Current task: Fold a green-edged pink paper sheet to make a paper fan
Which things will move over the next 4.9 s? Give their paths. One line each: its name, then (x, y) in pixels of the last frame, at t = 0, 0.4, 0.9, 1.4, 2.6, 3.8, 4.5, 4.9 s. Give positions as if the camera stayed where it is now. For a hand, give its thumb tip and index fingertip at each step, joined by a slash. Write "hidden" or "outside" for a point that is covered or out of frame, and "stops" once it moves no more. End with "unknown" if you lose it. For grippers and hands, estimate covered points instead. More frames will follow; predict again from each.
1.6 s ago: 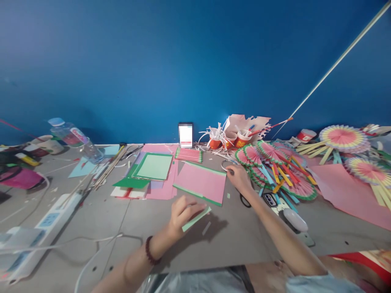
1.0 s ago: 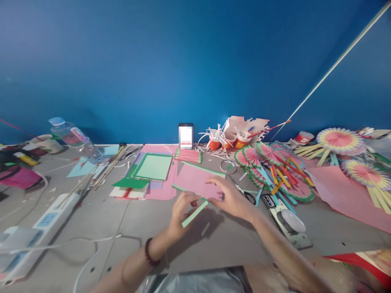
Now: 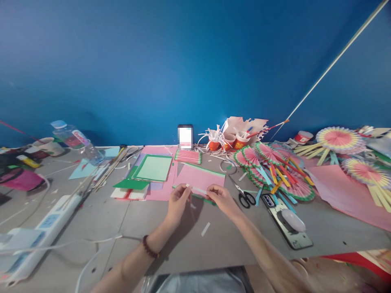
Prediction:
light green paper strip: (198, 190) (200, 189) (200, 190) (199, 196) (202, 198) (192, 187) (203, 195) (206, 198)
left hand: (192, 185)/(190, 193) (190, 187)/(191, 195) (194, 192)/(196, 196) (199, 194)/(201, 198) (199, 197)/(203, 201) (192, 187)/(191, 199) (199, 195)/(199, 204) (200, 197)/(201, 207)
right hand: (206, 192)/(207, 196) (211, 190)/(211, 193) (217, 184)/(215, 185) (204, 195)/(196, 195) (204, 195)/(199, 197) (237, 171)/(239, 175) (234, 174)/(235, 167) (235, 180)/(228, 181)

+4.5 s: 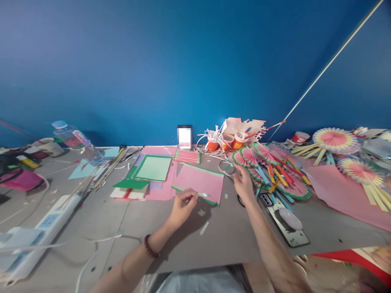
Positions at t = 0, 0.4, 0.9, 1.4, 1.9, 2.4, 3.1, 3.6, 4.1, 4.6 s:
light green paper strip: (202, 195) (205, 197) (205, 197) (208, 202) (204, 199) (208, 190) (205, 196) stops
left hand: (198, 194)/(198, 203) (199, 196)/(200, 206) (199, 197)/(200, 206) (201, 198)/(206, 204) (200, 199)/(206, 200) (191, 197)/(198, 190) (194, 200)/(200, 195) (195, 201)/(200, 200) (198, 202)/(203, 198) (199, 202)/(205, 198)
right hand: (233, 174)/(233, 167) (234, 180)/(227, 180) (207, 190)/(203, 199) (207, 198)/(207, 205) (209, 200)/(208, 203) (209, 189)/(211, 196) (209, 193)/(210, 197) stops

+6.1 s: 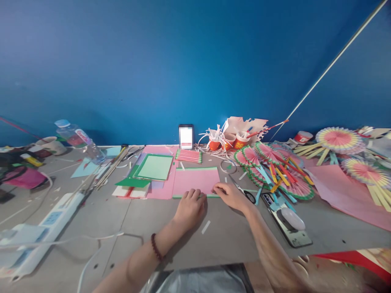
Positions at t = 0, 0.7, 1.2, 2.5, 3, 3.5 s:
right hand: (215, 188)/(212, 194) (218, 188)/(221, 193) (221, 193)/(225, 197) (223, 194)/(226, 198) (213, 208)/(203, 197) (223, 210)/(211, 198)

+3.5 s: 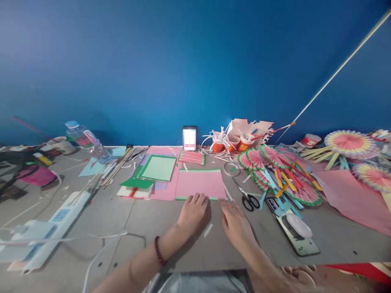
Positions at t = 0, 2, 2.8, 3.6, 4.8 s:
plastic pack of colored paper: (158, 168) (152, 168) (184, 155) (182, 163) (179, 177)
light green square sheet: (159, 168) (167, 159) (161, 163) (156, 169) (156, 169)
left hand: (203, 208)/(209, 200) (164, 173)/(167, 173) (164, 177)/(165, 175) (171, 173)/(171, 170) (180, 181)/(177, 175)
right hand: (226, 214)/(214, 200) (167, 173)/(169, 171) (193, 155)/(190, 147) (203, 161)/(198, 156) (182, 180)/(176, 167)

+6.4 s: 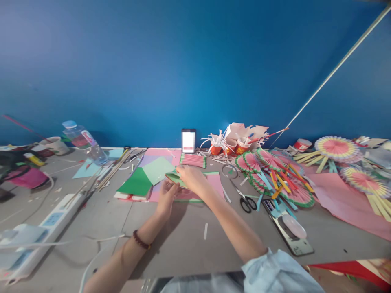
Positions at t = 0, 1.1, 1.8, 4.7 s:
plastic pack of colored paper: (176, 178) (175, 178) hidden (178, 168)
right hand: (182, 177)/(179, 174) (179, 180)/(173, 177) (180, 187)/(180, 187) (237, 186)/(232, 183)

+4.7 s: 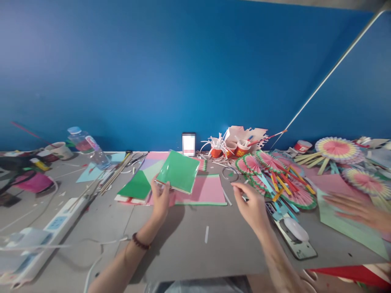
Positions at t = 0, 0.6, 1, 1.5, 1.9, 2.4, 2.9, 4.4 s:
green-edged pink paper sheet: (202, 190) (202, 190) (202, 190) (202, 190) (202, 190) (202, 190) (201, 189) (210, 178)
plastic pack of colored paper: (178, 172) (156, 173) stops
green-topped paper stack: (134, 187) (124, 193) stops
left hand: (170, 182)/(161, 175) (159, 174)/(138, 167) (195, 203)/(202, 200) (203, 214)/(208, 204) (201, 214)/(207, 204) (201, 213)/(206, 205) (200, 211)/(204, 205) (210, 174)/(210, 179)
right hand: (237, 189)/(232, 186) (217, 202)/(211, 198) (220, 206)/(210, 199) (220, 206)/(207, 203) (225, 208)/(212, 205) (235, 210)/(222, 206) (230, 207)/(224, 203) (222, 166)/(218, 166)

